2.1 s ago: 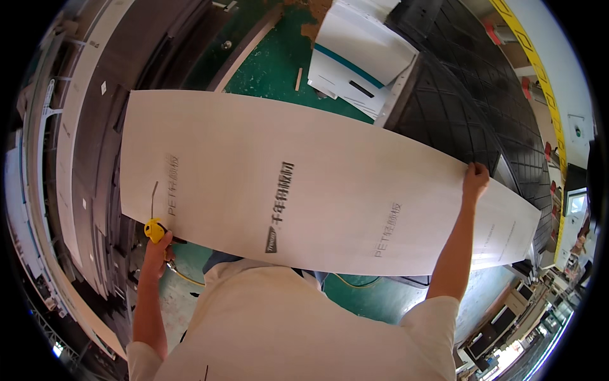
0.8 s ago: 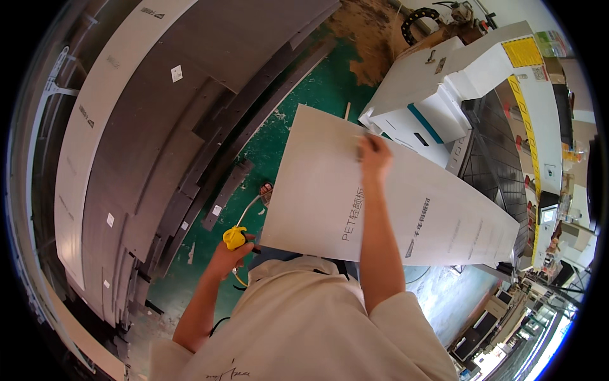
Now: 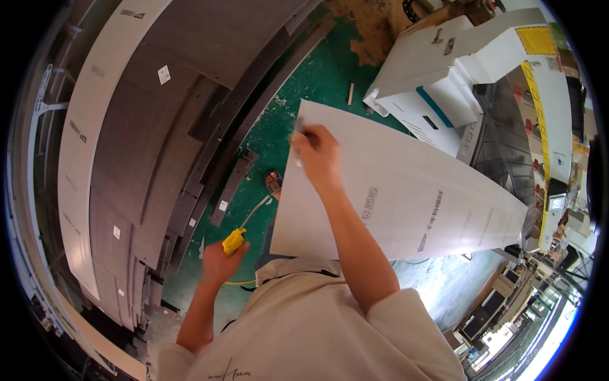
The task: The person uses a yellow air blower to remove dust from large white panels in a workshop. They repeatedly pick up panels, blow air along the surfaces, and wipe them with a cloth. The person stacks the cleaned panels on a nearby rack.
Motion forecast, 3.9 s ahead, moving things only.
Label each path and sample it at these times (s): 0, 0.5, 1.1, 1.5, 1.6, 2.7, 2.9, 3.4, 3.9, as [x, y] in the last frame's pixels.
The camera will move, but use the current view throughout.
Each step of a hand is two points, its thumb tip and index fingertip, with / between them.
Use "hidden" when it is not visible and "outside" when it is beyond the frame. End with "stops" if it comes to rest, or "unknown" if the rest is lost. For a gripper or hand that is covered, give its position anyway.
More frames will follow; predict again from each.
yellow air blow gun: [233, 242] [230, 206] [220, 187] [215, 185] [195, 189] [420, 265] [455, 253] [461, 256] [488, 247]
small metal scraper blade: [300, 141] [346, 163] [462, 185] hidden hidden [490, 186] [478, 207] [518, 210] hidden
left hand: [247, 245]/[243, 247] [249, 209]/[240, 219] [236, 188]/[232, 200] [232, 190]/[227, 200] [214, 195]/[211, 205] [425, 266]/[415, 264] [458, 259]/[450, 254] [463, 264]/[454, 260] [490, 250]/[485, 248]
right hand: [297, 134]/[300, 132] [349, 158]/[346, 153] [462, 177]/[464, 177] [278, 122]/[277, 122] [254, 122]/[255, 121] [490, 190]/[488, 188] [480, 207]/[477, 204] [518, 210]/[518, 208] [568, 175]/[573, 174]

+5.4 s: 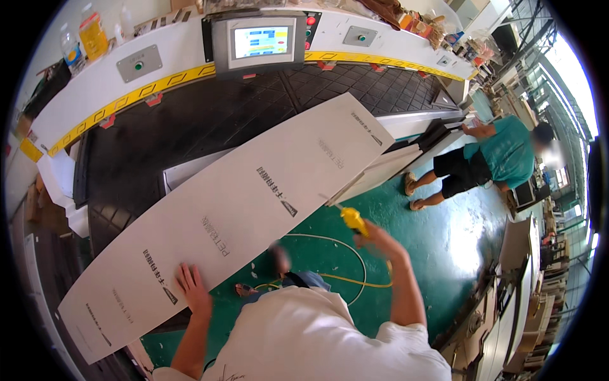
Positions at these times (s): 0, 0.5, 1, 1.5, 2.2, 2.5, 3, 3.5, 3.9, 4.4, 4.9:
long white panel: [224, 217] [212, 219] [193, 217] [183, 193] [250, 157] [266, 186] [268, 207] [258, 233] [266, 246] stops
yellow air blow gun: [353, 220] [315, 217] [248, 224] [200, 152] [194, 161] [207, 159] [233, 167] [241, 172] [209, 221] [201, 298] [188, 293]
left hand: [201, 286]/[193, 266] [193, 298]/[187, 271] [158, 264]/[169, 235] [165, 238]/[168, 236] [174, 247]/[179, 239] [191, 283]/[197, 277] [227, 318]/[222, 312] [210, 305]/[217, 299] [248, 238]/[238, 232] [216, 277]/[220, 272] [206, 287]/[204, 285]
right hand: [360, 230]/[363, 217] [332, 227]/[320, 217] [251, 204]/[236, 188] [209, 149]/[201, 134] [207, 159]/[206, 144] [223, 165]/[226, 154] [241, 178]/[247, 173] [247, 178]/[249, 174] [223, 201]/[215, 200] [159, 37]/[156, 22] [252, 129]/[254, 127]

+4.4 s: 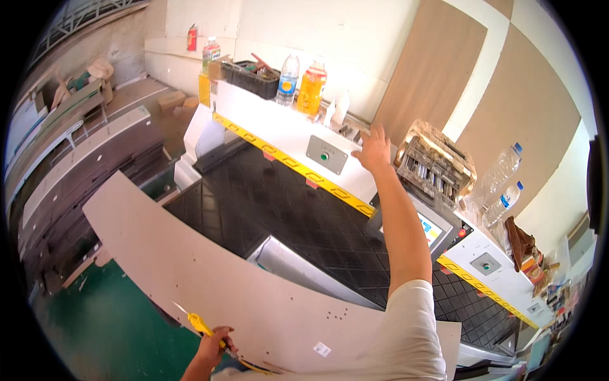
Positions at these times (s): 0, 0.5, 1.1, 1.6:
yellow air blow gun: [199, 324] [195, 310] [282, 350] [260, 344]
small metal scraper blade: hidden [345, 283] [392, 323] hidden
left hand: [225, 330]/[230, 330] [209, 323]/[209, 319] [282, 356]/[276, 338] [269, 349]/[259, 337]
right hand: [356, 152]/[363, 136] [355, 282]/[357, 280] [390, 327]/[393, 322] [436, 323]/[436, 322]

